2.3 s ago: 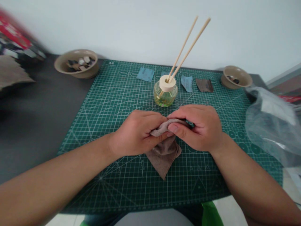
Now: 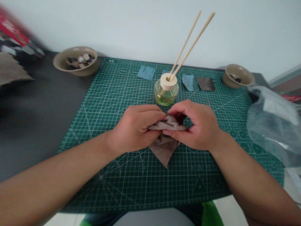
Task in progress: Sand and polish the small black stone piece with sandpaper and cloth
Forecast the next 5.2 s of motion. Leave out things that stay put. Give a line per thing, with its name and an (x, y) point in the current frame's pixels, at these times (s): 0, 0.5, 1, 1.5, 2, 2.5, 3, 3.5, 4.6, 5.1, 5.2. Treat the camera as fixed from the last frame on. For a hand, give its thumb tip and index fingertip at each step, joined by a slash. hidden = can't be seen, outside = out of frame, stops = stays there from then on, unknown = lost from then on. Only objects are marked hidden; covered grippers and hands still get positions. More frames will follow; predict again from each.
brown polishing cloth: (165, 140) (164, 141) (168, 144) (169, 145) (169, 144) (168, 142) (169, 141) (168, 140) (171, 142) stops
left hand: (163, 125)/(165, 127) (164, 125)/(160, 133) (169, 129)/(168, 129) (175, 135)/(166, 131) (172, 132)/(166, 132) (166, 126)/(170, 122) (167, 125)/(167, 126) (166, 123)/(162, 129) (168, 130)/(169, 126) (170, 131)/(163, 129) (171, 132)/(164, 129)
right hand: (163, 133)/(168, 119) (165, 133)/(166, 120) (171, 125)/(167, 124) (169, 118)/(173, 124) (168, 120)/(172, 122) (166, 126)/(170, 119) (167, 121)/(170, 119) (166, 126)/(164, 119) (167, 121)/(171, 124) (167, 124)/(172, 124) (167, 124)/(172, 124)

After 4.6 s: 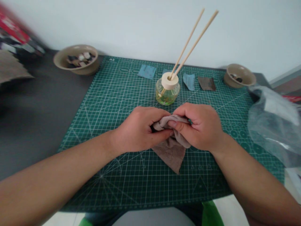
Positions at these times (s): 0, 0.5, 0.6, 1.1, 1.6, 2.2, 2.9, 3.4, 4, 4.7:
brown polishing cloth: (172, 142) (171, 143) (171, 143) (169, 144) (168, 147) (166, 148) (168, 146) (169, 146) (168, 146) (168, 149)
left hand: (169, 129)/(169, 126) (171, 130)/(164, 129) (172, 131)/(165, 129) (176, 133)/(161, 131) (178, 139)/(158, 136) (176, 140)/(156, 137) (170, 131)/(156, 135) (173, 135)/(159, 135) (173, 134)/(160, 135) (172, 135)/(154, 143)
right hand: (168, 120)/(172, 124) (168, 123)/(173, 123) (168, 123)/(173, 123) (168, 125)/(172, 125) (168, 127)/(171, 127) (166, 132)/(170, 129) (166, 128)/(166, 125) (167, 122)/(171, 128) (166, 123)/(171, 126) (166, 139)/(166, 128)

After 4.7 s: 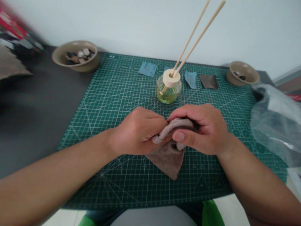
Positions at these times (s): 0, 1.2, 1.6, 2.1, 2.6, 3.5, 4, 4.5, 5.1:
brown polishing cloth: (169, 148) (170, 148) (170, 148) (170, 148) (170, 147) (171, 143) (170, 140) (170, 142) (167, 143)
small black stone piece: hidden hidden hidden hidden hidden (177, 122) (171, 119) (165, 124) (169, 121)
left hand: (174, 133)/(155, 141) (178, 140)/(162, 136) (173, 132)/(155, 140) (177, 137)/(161, 138) (177, 137)/(161, 137) (170, 125)/(166, 127) (170, 121)/(171, 118) (168, 131)/(169, 126) (169, 124)/(175, 121)
right hand: (168, 137)/(167, 126) (170, 134)/(172, 127) (165, 135)/(166, 126) (168, 125)/(168, 129) (168, 120)/(170, 127) (171, 110)/(178, 125) (175, 107)/(173, 120) (173, 113)/(171, 103) (169, 127)/(166, 118)

